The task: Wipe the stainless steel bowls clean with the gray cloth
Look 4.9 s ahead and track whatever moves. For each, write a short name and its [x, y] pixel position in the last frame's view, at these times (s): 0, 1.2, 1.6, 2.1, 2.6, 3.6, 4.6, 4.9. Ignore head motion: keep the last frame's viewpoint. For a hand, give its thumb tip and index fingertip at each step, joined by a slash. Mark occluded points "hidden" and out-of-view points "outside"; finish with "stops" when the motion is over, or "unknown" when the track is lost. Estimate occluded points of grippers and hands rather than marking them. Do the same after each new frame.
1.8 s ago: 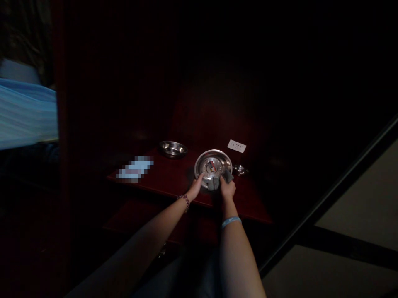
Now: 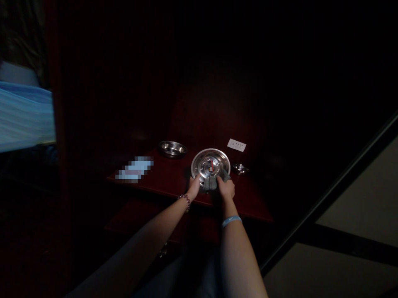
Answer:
gray cloth: hidden [212, 183] [214, 182] [213, 182] [218, 180] [220, 180] [214, 181] [220, 179]
left hand: [201, 174]/[201, 173] [201, 171]/[204, 174] [209, 174]/[211, 177] [205, 174]/[207, 176] unknown

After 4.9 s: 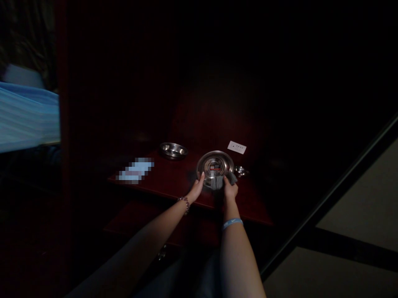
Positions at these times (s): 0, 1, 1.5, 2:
gray cloth: [220, 181] [218, 171] [208, 177] [220, 174]
right hand: [225, 177]/[227, 178] [223, 181]/[220, 166] [208, 182]/[204, 173] [229, 172]/[225, 171]

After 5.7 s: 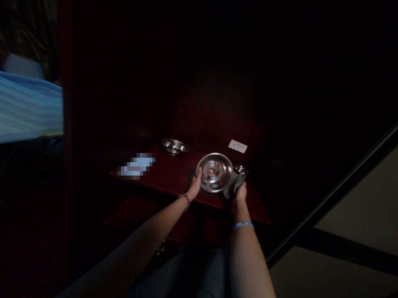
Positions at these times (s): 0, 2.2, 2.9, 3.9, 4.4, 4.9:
large stainless steel bowl: [215, 173] [217, 165] [217, 169] [218, 166] [220, 170] [216, 167]
gray cloth: [234, 185] [218, 186] [218, 189] [218, 184] [224, 183] [218, 183]
left hand: [200, 169]/[203, 169] [216, 182]/[217, 178] [206, 172]/[208, 173] [210, 177]/[211, 175] [212, 178]/[212, 178] [209, 176]/[210, 172]
right hand: [243, 182]/[235, 181] [221, 176]/[220, 180] [222, 179]/[222, 184] [225, 176]/[226, 182] [234, 175]/[233, 183] [232, 175]/[222, 180]

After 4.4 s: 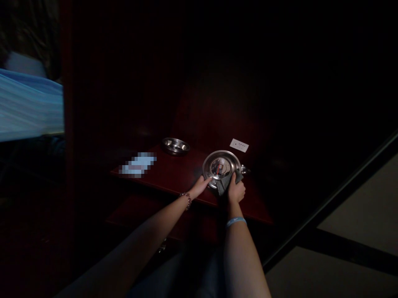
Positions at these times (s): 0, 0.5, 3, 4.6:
gray cloth: [225, 182] [219, 182] [219, 179] [215, 182]
right hand: [235, 174]/[234, 182] [233, 174]/[223, 179] [224, 177]/[226, 180] [217, 179]/[217, 179]

